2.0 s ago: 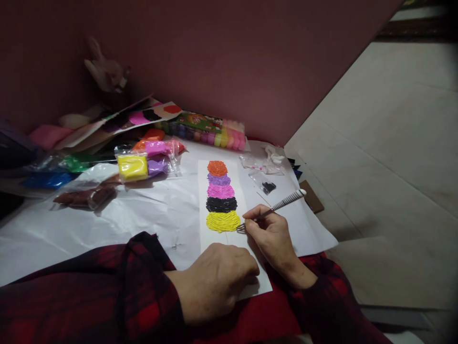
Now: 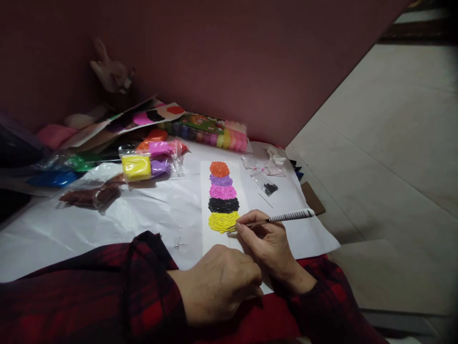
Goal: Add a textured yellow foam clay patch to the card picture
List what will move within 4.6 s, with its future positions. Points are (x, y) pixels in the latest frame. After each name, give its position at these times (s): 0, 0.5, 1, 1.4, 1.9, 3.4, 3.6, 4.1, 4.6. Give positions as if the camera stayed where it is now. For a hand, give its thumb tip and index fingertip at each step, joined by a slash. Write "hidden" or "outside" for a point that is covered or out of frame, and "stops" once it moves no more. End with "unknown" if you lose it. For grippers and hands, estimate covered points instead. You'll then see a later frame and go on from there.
metal fork with striped handle: (271, 220) (263, 218) (262, 217) (266, 217) (311, 222) (192, 205) (196, 206) (199, 205) (200, 205)
left hand: (257, 290)/(251, 293) (254, 292)/(251, 294) (254, 291)/(249, 295) (260, 290)/(254, 294) (243, 258)/(262, 254) (206, 207)/(211, 204) (209, 210)/(214, 207) (212, 210)/(217, 208) (212, 211)/(218, 211)
right hand: (238, 226)/(236, 229) (234, 226)/(234, 230) (231, 224)/(231, 227) (235, 219)/(232, 221) (276, 207)/(265, 206) (252, 202)/(246, 210) (249, 202)/(243, 211) (247, 203)/(242, 214) (246, 205)/(242, 216)

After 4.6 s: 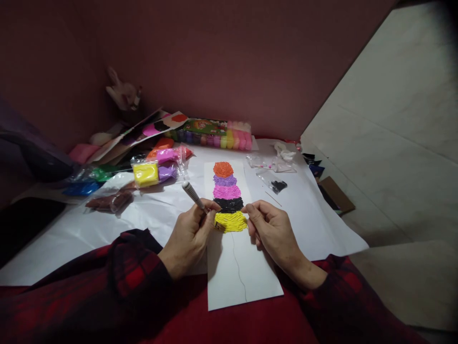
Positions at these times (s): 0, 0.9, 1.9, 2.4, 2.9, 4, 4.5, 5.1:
metal fork with striped handle: (202, 206) (196, 207) (197, 208) (193, 208) (196, 208) (201, 211) (209, 210) (212, 213)
left hand: (213, 212)/(219, 211) (206, 212)/(212, 211) (206, 213)/(212, 213) (203, 213)/(209, 212) (205, 214)/(212, 213) (210, 215)/(217, 212) (221, 216)/(227, 215) (223, 218)/(229, 216)

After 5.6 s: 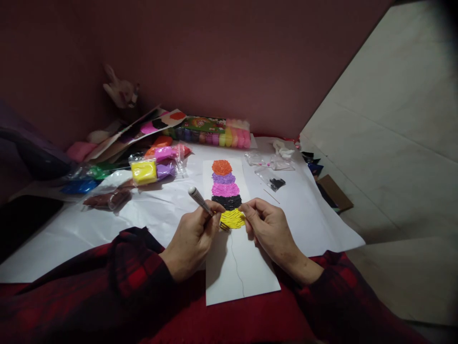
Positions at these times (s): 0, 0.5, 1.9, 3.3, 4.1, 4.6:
metal fork with striped handle: (208, 210) (204, 209) (199, 231) (258, 203) (276, 197) (261, 202)
left hand: (217, 215)/(224, 214) (215, 214)/(220, 211) (217, 231)/(230, 225) (229, 268)/(233, 271) stops
right hand: (242, 204)/(243, 218) (241, 203)/(244, 218) (234, 234)/(228, 229) (235, 214)/(234, 218) (250, 206)/(251, 207) (238, 212)/(237, 214)

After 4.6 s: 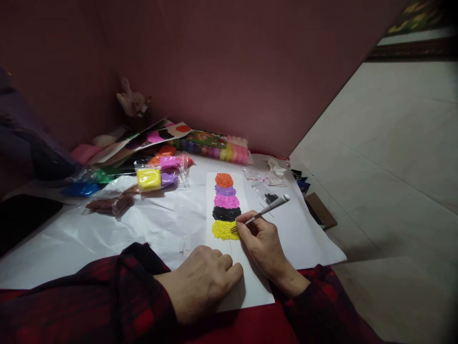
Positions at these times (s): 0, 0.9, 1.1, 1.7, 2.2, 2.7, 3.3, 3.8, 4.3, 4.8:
metal fork with striped handle: (260, 214) (263, 214) (272, 210) (262, 214) (271, 212) (273, 214) (276, 213) (279, 212) (275, 211) (269, 212)
right hand: (239, 222)/(237, 224) (244, 221)/(241, 222) (249, 218)/(247, 220) (243, 222)/(240, 223) (247, 216)/(244, 217) (248, 215)/(245, 216) (250, 215)/(246, 214) (253, 212)/(250, 211) (250, 212)/(248, 213) (246, 217)/(243, 218)

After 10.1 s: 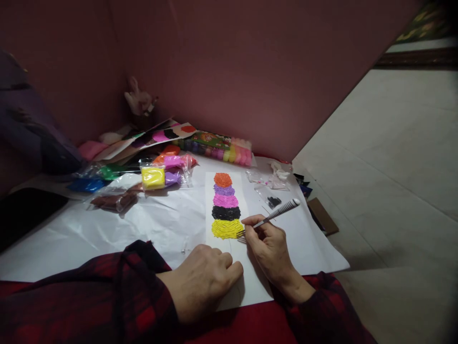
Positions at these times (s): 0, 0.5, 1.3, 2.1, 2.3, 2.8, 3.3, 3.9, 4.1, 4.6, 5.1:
metal fork with striped handle: (268, 219) (264, 218) (264, 218) (265, 218) (266, 218) (276, 217) (280, 219) (278, 221) (278, 221) (276, 221) (274, 220)

